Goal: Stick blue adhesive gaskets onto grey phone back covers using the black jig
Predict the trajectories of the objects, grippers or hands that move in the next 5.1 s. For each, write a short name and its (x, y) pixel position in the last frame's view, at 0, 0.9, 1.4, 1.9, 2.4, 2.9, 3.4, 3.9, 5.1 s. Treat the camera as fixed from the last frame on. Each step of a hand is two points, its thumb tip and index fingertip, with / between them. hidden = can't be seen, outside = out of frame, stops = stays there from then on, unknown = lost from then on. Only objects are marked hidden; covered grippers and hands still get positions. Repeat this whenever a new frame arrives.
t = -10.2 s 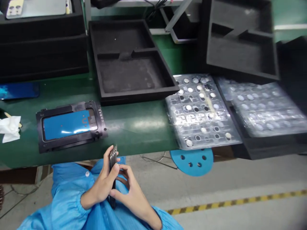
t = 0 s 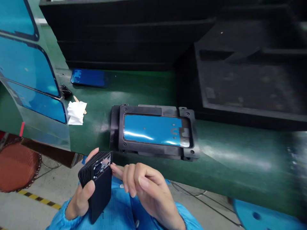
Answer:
stack of phone back covers: (98, 185) (96, 187) (95, 187) (96, 186) (87, 190) (85, 196) (85, 199) (84, 203) (82, 203)
left hand: (89, 178)/(93, 150) (88, 170)/(99, 150) (88, 176)/(94, 150) (90, 175)/(95, 151) (83, 154)/(104, 147) (86, 157)/(101, 180) (87, 156)/(105, 171) (80, 155)/(106, 168) (84, 158)/(101, 177)
right hand: (139, 176)/(139, 198) (140, 165)/(145, 186) (139, 174)/(143, 192) (140, 170)/(143, 189) (127, 179)/(122, 174) (108, 179)/(109, 160) (108, 176)/(104, 161) (107, 171)/(99, 159) (107, 180)/(104, 163)

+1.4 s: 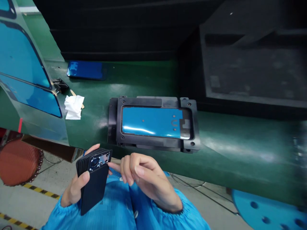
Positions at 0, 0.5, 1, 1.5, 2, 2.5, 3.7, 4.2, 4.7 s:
stack of phone back covers: (93, 180) (94, 180) (85, 184) (84, 189) (83, 192) (82, 195) (80, 196) (77, 199) (79, 199)
left hand: (85, 170)/(92, 145) (87, 169)/(93, 146) (81, 149)/(102, 141) (84, 151)/(99, 173) (85, 151)/(103, 164) (77, 150)/(103, 162) (82, 152)/(99, 170) (79, 158)/(96, 163) (80, 155)/(99, 159)
right hand: (135, 166)/(139, 184) (136, 163)/(139, 181) (123, 171)/(118, 167) (105, 173)/(105, 154) (106, 169)/(101, 155) (104, 164)/(96, 153) (104, 173)/(100, 157) (101, 171)/(96, 153) (101, 167)/(96, 149)

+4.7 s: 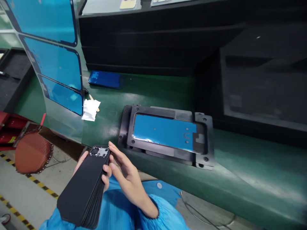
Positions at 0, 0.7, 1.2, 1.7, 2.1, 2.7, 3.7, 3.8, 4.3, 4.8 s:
stack of phone back covers: (86, 188) (89, 187) (93, 186) (98, 184) (99, 182) (100, 183) (94, 186) (96, 181) (96, 172) (96, 172)
single grey phone back cover: hidden hidden hidden hidden hidden hidden hidden (100, 181) (103, 170) (103, 170)
left hand: (91, 151)/(108, 157) (90, 149)/(110, 158) (91, 150)/(113, 161) (89, 172)/(93, 148) (91, 177)/(96, 148) (87, 172)/(95, 146) (86, 153)/(106, 142) (81, 155)/(91, 139) (87, 163)/(84, 141) (81, 159)/(86, 140)
right hand: (110, 163)/(108, 147) (112, 162)/(108, 148) (115, 162)/(109, 150) (138, 167)/(137, 171) (140, 162)/(141, 168) (141, 167)/(140, 171) (115, 180)/(115, 154) (114, 179)/(120, 151) (99, 195)/(106, 155) (99, 196)/(104, 159)

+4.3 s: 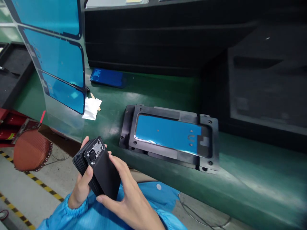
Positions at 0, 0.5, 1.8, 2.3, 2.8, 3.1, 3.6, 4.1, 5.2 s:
stack of phone back covers: (96, 172) (96, 172) (89, 187) (90, 185) (90, 185) (90, 186) (90, 187) (90, 187) (97, 177)
single grey phone back cover: (103, 170) (103, 170) (140, 178) (137, 177) (136, 177) (137, 179) (137, 179) (137, 180) (119, 167)
left hand: (87, 163)/(84, 140) (81, 158)/(86, 139) (87, 147)/(106, 141) (89, 146)/(110, 141) (90, 146)/(110, 142) (92, 146)/(112, 144) (89, 147)/(112, 144) (88, 148)/(110, 148) (89, 154)/(88, 138)
right hand: (98, 195)/(106, 155) (98, 197)/(104, 159) outside/(126, 163) (141, 229)/(124, 162) outside/(125, 164) outside/(122, 163) outside/(119, 165) outside/(120, 167) (117, 203)/(115, 160)

